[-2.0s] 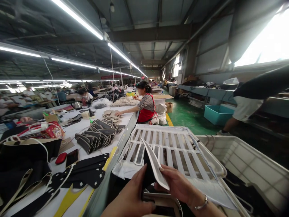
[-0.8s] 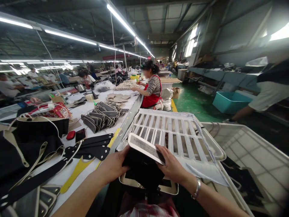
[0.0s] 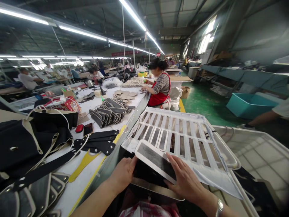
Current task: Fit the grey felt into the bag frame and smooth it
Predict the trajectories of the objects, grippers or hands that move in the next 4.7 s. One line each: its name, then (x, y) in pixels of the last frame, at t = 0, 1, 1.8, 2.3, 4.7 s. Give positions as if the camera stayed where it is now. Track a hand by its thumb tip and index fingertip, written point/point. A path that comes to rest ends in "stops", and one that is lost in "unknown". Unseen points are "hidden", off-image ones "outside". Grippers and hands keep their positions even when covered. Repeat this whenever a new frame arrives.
black bag frame with cream rim: (153, 190) (143, 188) (150, 181) (155, 182) hidden
grey felt insert with white border: (156, 161) (148, 180) (149, 177) (157, 181) hidden
left hand: (132, 168)/(140, 157) (125, 175)/(126, 164) (141, 168)/(141, 165) (154, 182)/(151, 180) unknown
right hand: (168, 178)/(167, 154) (165, 195)/(152, 178) (160, 198)/(151, 177) (184, 177)/(180, 167) unknown

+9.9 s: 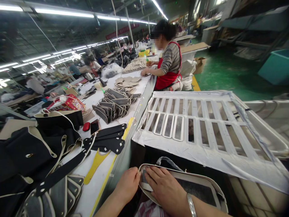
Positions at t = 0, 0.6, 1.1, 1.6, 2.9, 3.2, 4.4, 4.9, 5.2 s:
black bag frame with cream rim: (182, 192) (183, 194) (184, 193) (182, 189) (174, 187) (172, 184) (172, 192) (174, 189) (180, 191)
grey felt insert with white border: (180, 189) (182, 190) (182, 189) (180, 186) (174, 186) (172, 184) (171, 188) (173, 186) (179, 190)
left hand: (139, 172)/(137, 180) (145, 175)/(142, 180) (142, 171)/(139, 179) (145, 172)/(139, 177) unknown
right hand: (147, 192)/(143, 174) (150, 191)/(144, 175) (151, 191)/(145, 174) (149, 189)/(143, 172) (229, 208)/(228, 215) (225, 202)/(223, 208) (222, 193)/(227, 208) (215, 197)/(231, 210) (210, 194)/(221, 204)

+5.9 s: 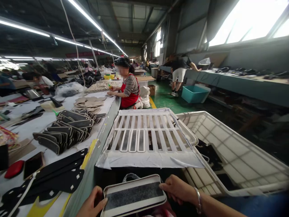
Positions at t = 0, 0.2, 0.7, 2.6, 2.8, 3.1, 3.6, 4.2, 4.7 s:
black bag frame with cream rim: (134, 197) (136, 198) (139, 201) (133, 194) (132, 191) (132, 192) (138, 189) (135, 195) (135, 193)
grey felt insert with white border: (134, 195) (136, 196) (141, 200) (133, 195) (132, 192) (132, 193) (138, 192) (135, 197) (135, 195)
left hand: (106, 195)/(103, 194) (116, 192)/(120, 175) (148, 189)/(158, 185) (109, 192)/(120, 186) (104, 190)/(114, 188) (104, 194)/(113, 188) (115, 197)/(119, 186) (150, 205)/(154, 210) (149, 200)/(152, 199)
right hand: (160, 184)/(170, 195) (163, 183)/(166, 182) (159, 182)/(159, 186) (122, 187)/(121, 190) (116, 188)/(115, 190) (108, 188)/(111, 194) (145, 177)/(139, 177) (167, 202)/(165, 205) (166, 195)/(162, 192)

